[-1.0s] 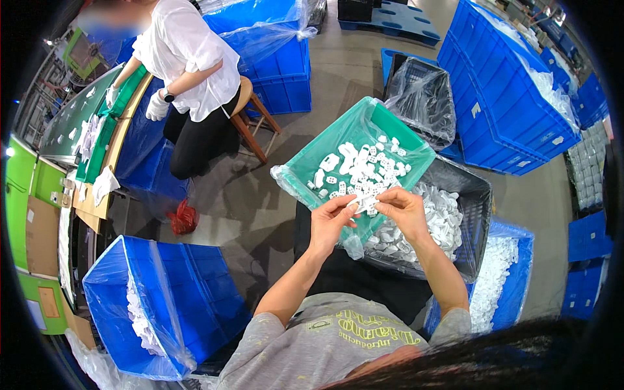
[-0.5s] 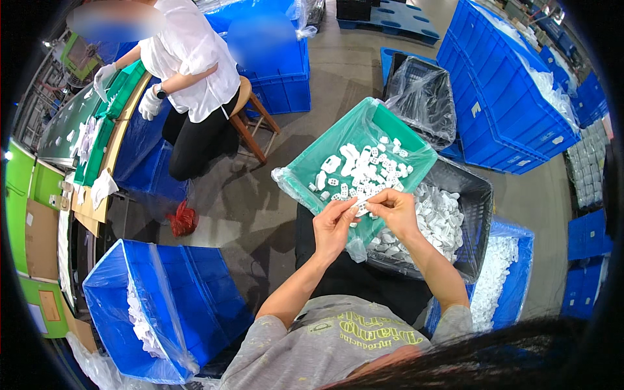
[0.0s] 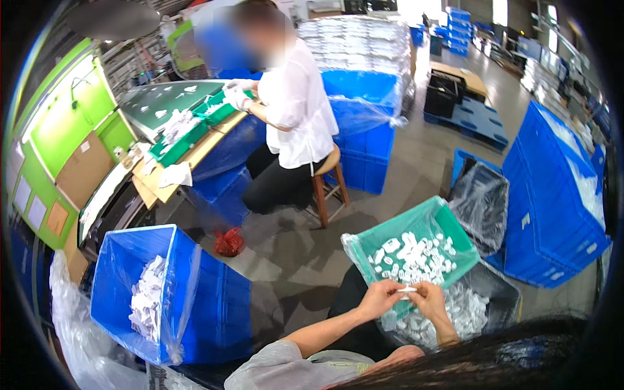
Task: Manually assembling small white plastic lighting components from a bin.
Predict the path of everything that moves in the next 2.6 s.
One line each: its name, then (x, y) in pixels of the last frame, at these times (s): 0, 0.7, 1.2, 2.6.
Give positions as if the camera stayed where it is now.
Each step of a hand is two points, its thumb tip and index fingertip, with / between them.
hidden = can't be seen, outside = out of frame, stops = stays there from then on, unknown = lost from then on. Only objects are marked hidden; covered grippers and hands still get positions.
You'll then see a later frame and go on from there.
left hand: (400, 293)/(403, 287) (384, 273)/(384, 270) (379, 268)/(381, 264) (401, 277)/(404, 273)
right hand: (407, 297)/(407, 291) (448, 315)/(447, 306) (393, 278)/(393, 272) (414, 280)/(412, 272)

